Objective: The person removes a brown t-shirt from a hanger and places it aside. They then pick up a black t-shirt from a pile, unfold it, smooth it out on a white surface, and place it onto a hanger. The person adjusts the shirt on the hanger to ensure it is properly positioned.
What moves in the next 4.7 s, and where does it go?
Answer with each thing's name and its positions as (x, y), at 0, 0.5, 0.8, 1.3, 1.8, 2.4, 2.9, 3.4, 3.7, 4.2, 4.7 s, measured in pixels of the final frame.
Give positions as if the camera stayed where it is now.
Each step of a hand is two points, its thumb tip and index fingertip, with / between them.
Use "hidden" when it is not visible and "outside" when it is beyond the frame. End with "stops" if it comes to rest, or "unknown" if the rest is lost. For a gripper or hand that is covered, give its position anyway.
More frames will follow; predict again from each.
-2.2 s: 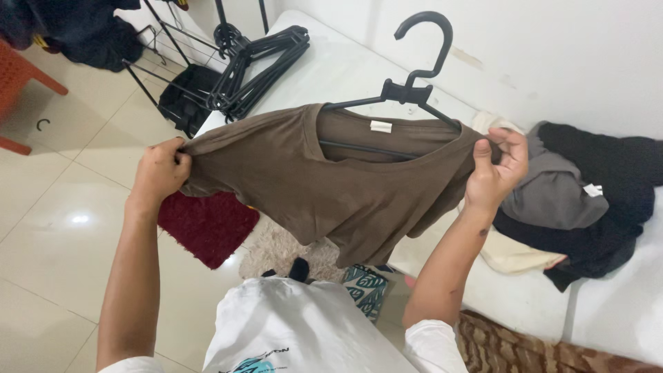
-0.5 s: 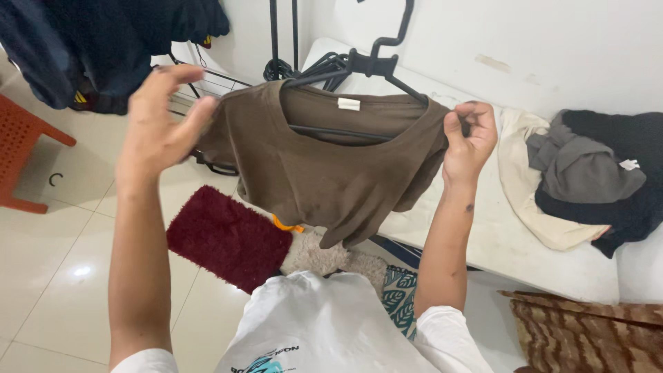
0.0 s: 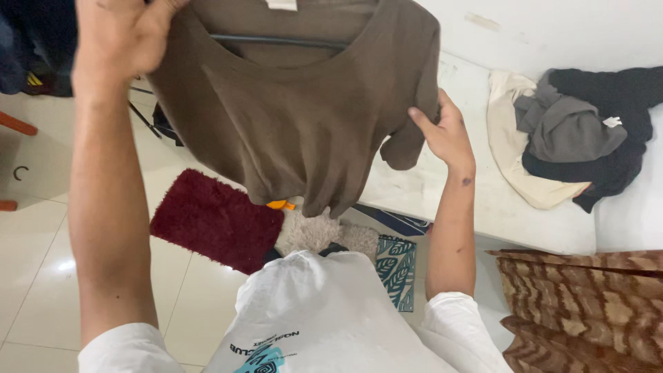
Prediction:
brown t-shirt: (295, 109) (295, 103) (286, 123) (295, 114) (305, 114) (220, 102) (69, 33) outside outside outside outside
black plastic hanger: (285, 41) (299, 39) outside outside outside outside outside outside outside outside outside
right hand: (413, 108)/(421, 85) (485, 82)/(511, 59) (393, 57)/(414, 27) (454, 19)/(476, 13) (437, 14)/(455, 6) outside outside outside outside outside outside

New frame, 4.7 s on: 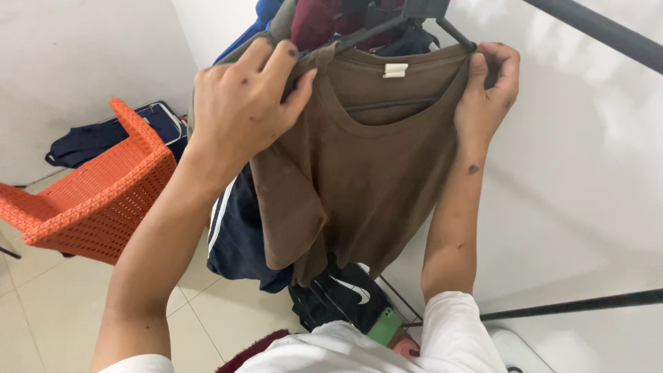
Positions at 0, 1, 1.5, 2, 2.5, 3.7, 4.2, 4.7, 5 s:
brown t-shirt: (357, 166) (325, 163) (331, 173) (337, 170) (342, 161) (338, 145) (343, 158) (335, 161) (336, 154)
black plastic hanger: (414, 19) (360, 89) stops
left hand: (307, 74)/(287, 59) (203, 293)/(207, 286) (286, 262)/(282, 261) (298, 270)/(290, 266) (271, 288)/(268, 284) (242, 177)/(208, 166) (234, 154)/(224, 145) (192, 182)/(192, 180) (174, 211)/(179, 210)
right hand: (475, 52)/(481, 51) (387, 164)/(412, 150) (394, 200)/(401, 197) (401, 204)/(411, 196) (409, 200)/(417, 199) (442, 110)/(461, 93) (424, 121)/(451, 96) (433, 124)/(453, 105) (436, 140)/(446, 119)

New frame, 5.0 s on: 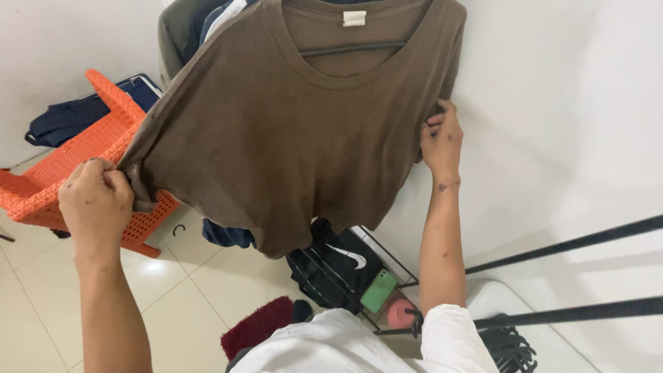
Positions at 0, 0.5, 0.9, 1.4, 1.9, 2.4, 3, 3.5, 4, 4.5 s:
brown t-shirt: (306, 130) (329, 105) (329, 105) (329, 105) (329, 105) (329, 105) (329, 105) hidden hidden hidden
left hand: (104, 178)/(112, 178) (148, 228)/(160, 229) (242, 297)/(242, 285) (311, 319)/(317, 310) outside/(386, 370) outside outside outside outside outside
right hand: (425, 123)/(440, 100) (425, 165)/(427, 143) (441, 236)/(434, 227) outside/(499, 352) outside outside outside outside outside outside

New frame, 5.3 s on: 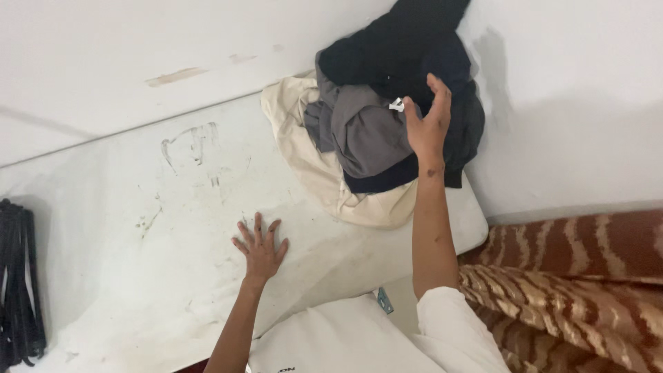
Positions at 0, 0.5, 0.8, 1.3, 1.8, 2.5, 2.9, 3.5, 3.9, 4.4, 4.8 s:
black printed t-shirt: (394, 47) (399, 44) (380, 83) (307, 190) (275, 214) (235, 239) (240, 246) (275, 266) (263, 288) (185, 272) (174, 338)
left hand: (287, 243)/(278, 223) (284, 240)/(276, 224) (314, 229)/(289, 199) (307, 257)/(302, 230) (225, 290)/(228, 275) (203, 318)/(194, 294) (224, 265)/(196, 246) (256, 304)/(250, 280) (253, 290)/(253, 284) (140, 336)/(132, 335) outside
right hand: (404, 107)/(426, 82) (400, 91)/(403, 74) (358, 198)/(357, 189) (314, 185)/(339, 139) (280, 242)/(285, 207) (230, 320)/(218, 273) (243, 332)/(232, 297) (281, 276)/(287, 248) (263, 326)/(257, 296) (274, 313)/(286, 278) outside/(185, 327)

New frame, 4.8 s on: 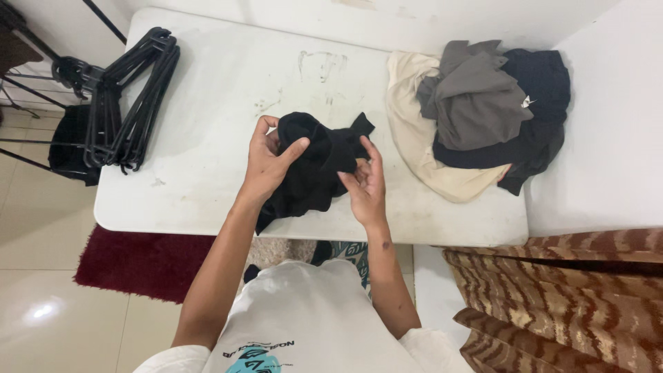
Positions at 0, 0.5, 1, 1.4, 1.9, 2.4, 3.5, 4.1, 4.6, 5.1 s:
black printed t-shirt: (316, 161) (291, 188) (316, 236) (343, 200) (360, 111) (348, 155) (337, 131) (300, 154) (292, 171) (297, 151)
left hand: (303, 141)/(287, 127) (249, 176)/(239, 158) (303, 238)/(296, 225) (293, 191)/(296, 167) (276, 44)/(262, 3) (371, 187)/(366, 165) (303, 124)/(310, 109) (287, 155)/(281, 150) (267, 193)/(270, 181) (262, 117)/(259, 93)
right hand: (341, 170)/(365, 136) (382, 192)/(416, 175) (366, 205)/(375, 192) (462, 181)/(475, 167) (535, 196)/(542, 186) (370, 175)/(376, 149) (335, 155)/(346, 118) (319, 153)/(342, 121) (297, 172)/(310, 149) (355, 158)/(384, 128)

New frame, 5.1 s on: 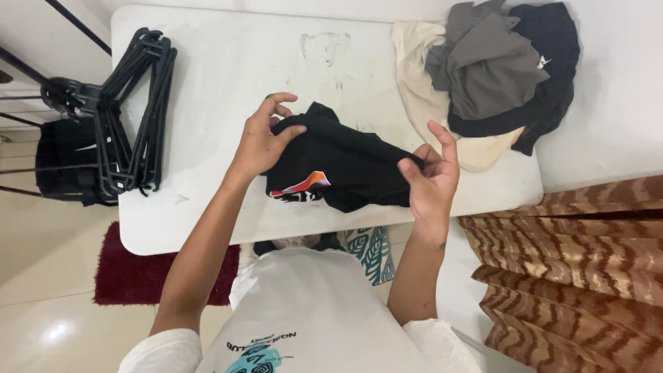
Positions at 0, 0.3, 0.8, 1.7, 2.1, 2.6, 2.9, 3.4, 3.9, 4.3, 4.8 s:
black printed t-shirt: (342, 161) (368, 173) (354, 156) (345, 114) (344, 113) (348, 128) (328, 154) (343, 150) (353, 166) (355, 169) (359, 173)
left hand: (304, 130)/(298, 107) (319, 207)/(318, 197) (339, 81)/(332, 83) (318, 46)/(317, 31) (358, 33)/outside (278, 78)/(255, 37) (324, 177)/(328, 130) (317, 150)/(306, 118) (338, 146)/(333, 147) (338, 177)/(341, 149) (333, 134)/(339, 119)
right hand: (401, 162)/(427, 130) (458, 150)/(494, 141) (386, 161)/(415, 120) (425, 123)/(466, 98) (343, 155)/(375, 110) (455, 101)/(479, 85) (347, 164)/(367, 117) (386, 127)/(391, 93) (376, 143)/(394, 118) (350, 170)/(350, 146) (363, 161)/(383, 130)

